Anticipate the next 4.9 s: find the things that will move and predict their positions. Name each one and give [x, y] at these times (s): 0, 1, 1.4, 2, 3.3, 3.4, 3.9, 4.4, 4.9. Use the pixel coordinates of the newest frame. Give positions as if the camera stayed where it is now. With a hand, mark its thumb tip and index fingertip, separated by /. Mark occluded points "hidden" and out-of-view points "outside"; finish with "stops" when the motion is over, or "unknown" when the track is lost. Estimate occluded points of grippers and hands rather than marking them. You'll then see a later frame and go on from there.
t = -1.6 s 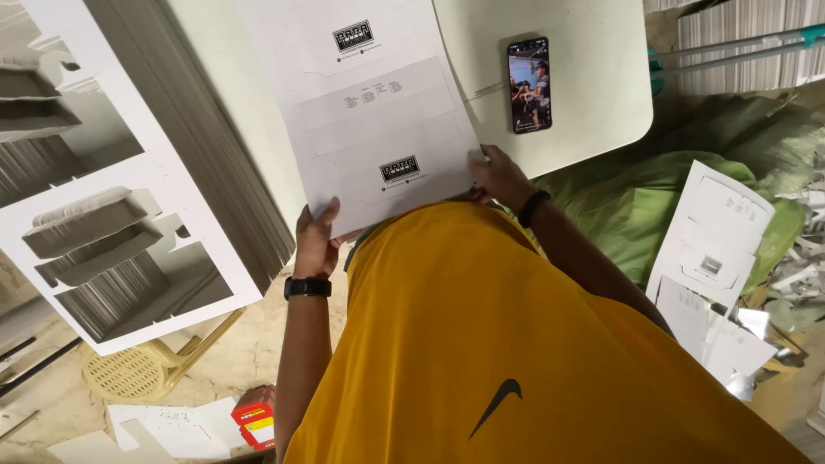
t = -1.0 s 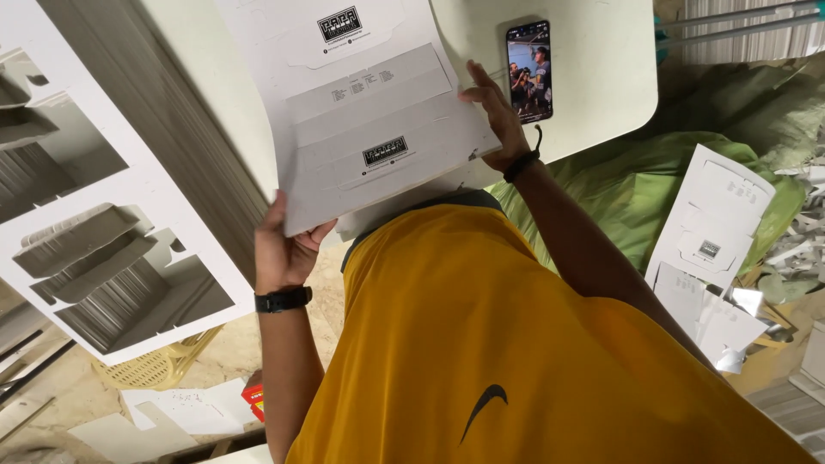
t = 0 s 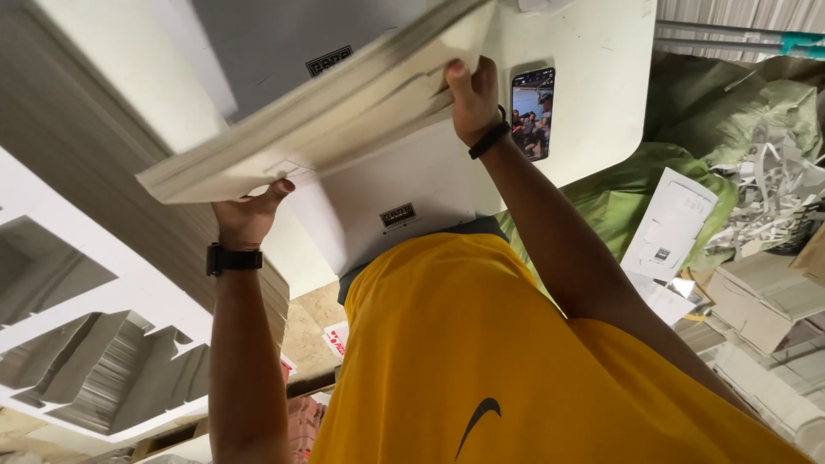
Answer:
stack of white printed die-cut cardboard sheets: [333, 103] [331, 88] [342, 104] [380, 159] [368, 151] [369, 149] [369, 154] [370, 145] [370, 138]
left hand: [291, 185]/[256, 153] [259, 131]/[220, 158] [295, 193]/[286, 192] [344, 277]/[330, 254] [365, 294]/[316, 267] [364, 290]/[319, 266] [350, 280]/[316, 265] [345, 269]/[322, 258] [342, 263]/[321, 253]
right hand: [458, 72]/[463, 94] [432, 35]/[444, 63] [462, 91]/[457, 96] [471, 183]/[466, 149] [464, 251]/[463, 205] [467, 243]/[468, 202] [464, 242]/[479, 203] [468, 232]/[477, 202] [474, 223]/[480, 198]

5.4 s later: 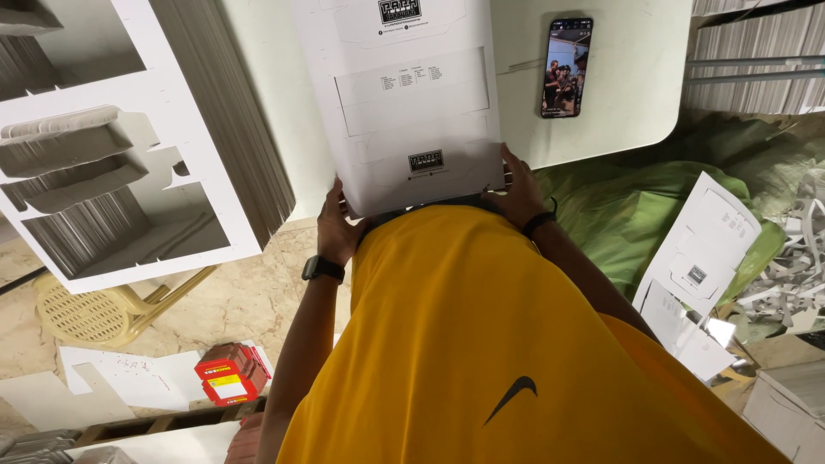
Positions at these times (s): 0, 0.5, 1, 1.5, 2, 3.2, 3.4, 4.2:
left hand: [377, 216]/[337, 178] [366, 217]/[341, 189] [367, 216]/[342, 190] [367, 216]/[341, 188] [355, 192]/[329, 179] [367, 109]/[336, 113] [364, 111]/[331, 117] [345, 117]/[325, 126]
right hand: [485, 194]/[507, 144] [492, 187]/[504, 151] [492, 187]/[504, 152] [491, 185]/[506, 152] [485, 186]/[504, 152] [390, 123]/[399, 138] [359, 120]/[380, 136] [346, 106]/[365, 117]

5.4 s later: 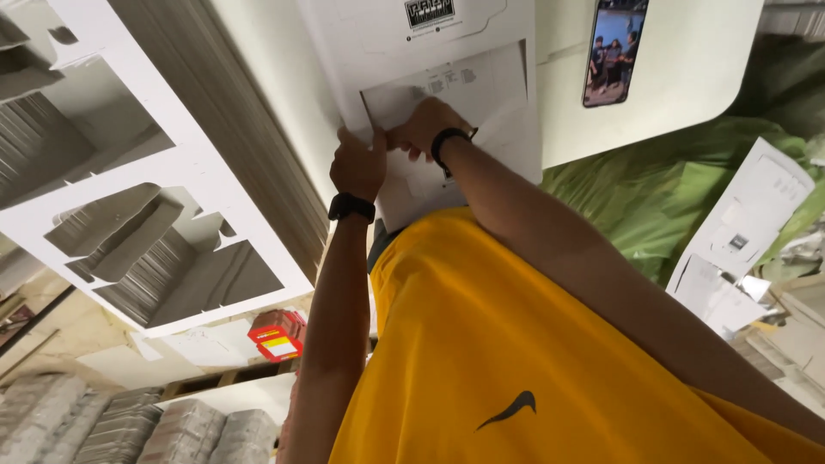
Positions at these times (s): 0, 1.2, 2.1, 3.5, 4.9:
stack of white printed die-cut cardboard sheets: [442, 66] [433, 78] [435, 81] [434, 83] [435, 88]
left hand: [377, 128]/[352, 134] [444, 192]/[431, 195] [456, 196]/[456, 202] [457, 205]/[465, 216] [393, 192]/[386, 200]
right hand: [388, 143]/[404, 151] [449, 190]/[444, 167] [465, 192]/[426, 139] [465, 155]/[421, 135] [410, 214]/[432, 208]

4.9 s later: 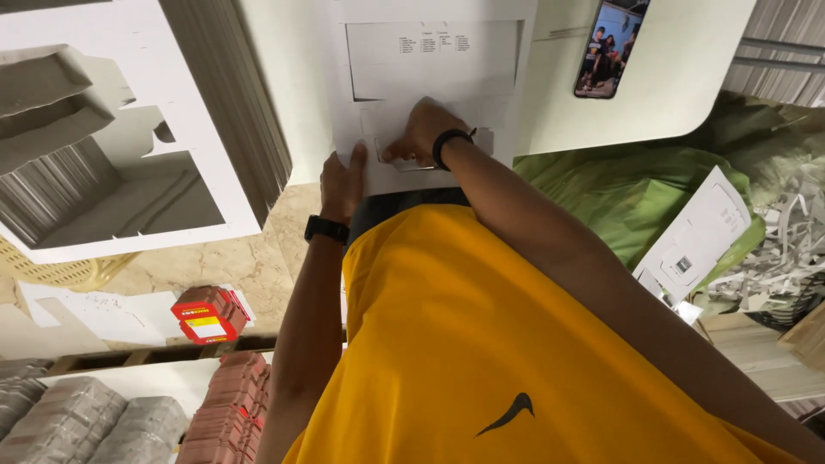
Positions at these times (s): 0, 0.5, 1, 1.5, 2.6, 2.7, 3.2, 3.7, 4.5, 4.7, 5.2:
left hand: [369, 139]/[358, 153] [390, 147]/[375, 157] [358, 112]/[333, 108] [361, 99]/[351, 99] [353, 111]/[336, 115] [344, 122]/[329, 113] [339, 123]/[325, 111] [342, 127]/[328, 118] [345, 125]/[339, 130] [365, 136]/[355, 133] [361, 142]/[324, 109]
right hand: [385, 162]/[409, 163] [408, 158]/[411, 156] [391, 144]/[404, 152] [353, 85]/[370, 112] [380, 66]/[378, 109] [377, 82]/[380, 124] [364, 135]/[384, 158] [364, 134]/[382, 151] [367, 130]/[381, 145] [363, 127]/[378, 143] [360, 130]/[379, 147]

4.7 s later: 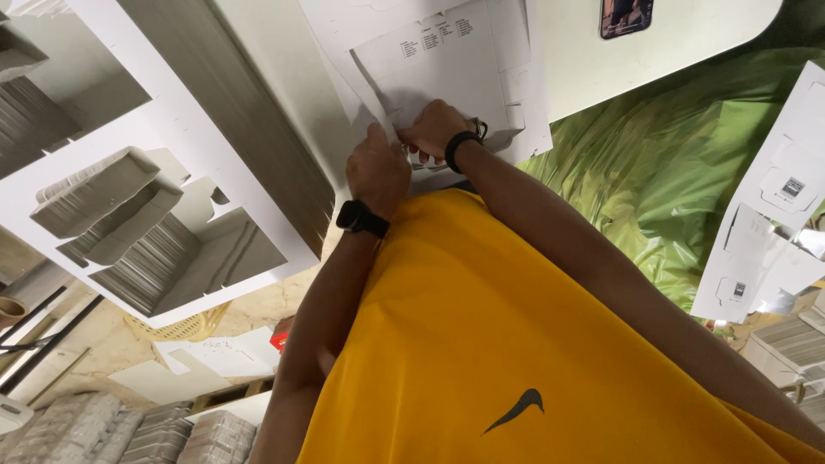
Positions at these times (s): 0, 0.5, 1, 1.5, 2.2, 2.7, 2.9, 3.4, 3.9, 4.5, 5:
left hand: [397, 147]/[387, 146] [394, 153]/[353, 132] [375, 142]/[361, 143] [375, 142]/[363, 141] [379, 141]/[360, 142] [394, 135]/[382, 131] [391, 128]/[375, 143] [382, 130]/[359, 128] [391, 129]/[354, 122] [391, 126]/[352, 125] [387, 128]/[363, 143]

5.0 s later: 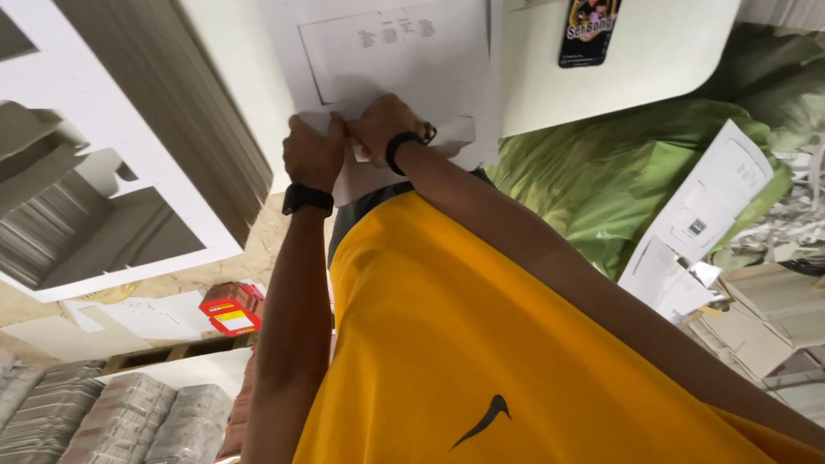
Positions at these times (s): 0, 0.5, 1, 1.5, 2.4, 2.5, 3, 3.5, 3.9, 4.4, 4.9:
left hand: [336, 118]/[309, 128] [339, 120]/[311, 128] [327, 85]/[304, 97] [322, 88]/[306, 73] [331, 98]/[314, 106] [321, 101]/[297, 102] [343, 113]/[306, 103] [342, 121]/[315, 105] [332, 109]/[281, 80] [337, 116]/[294, 101] [343, 115]/[307, 106]
right hand: [342, 136]/[363, 150] [345, 130]/[362, 147] [323, 97]/[348, 141] [348, 101]/[354, 142] [345, 128]/[357, 145] [340, 125]/[358, 142] [349, 137]/[368, 151] [347, 120]/[362, 141] [323, 123]/[353, 138] [348, 121]/[364, 137] [357, 123]/[370, 140]

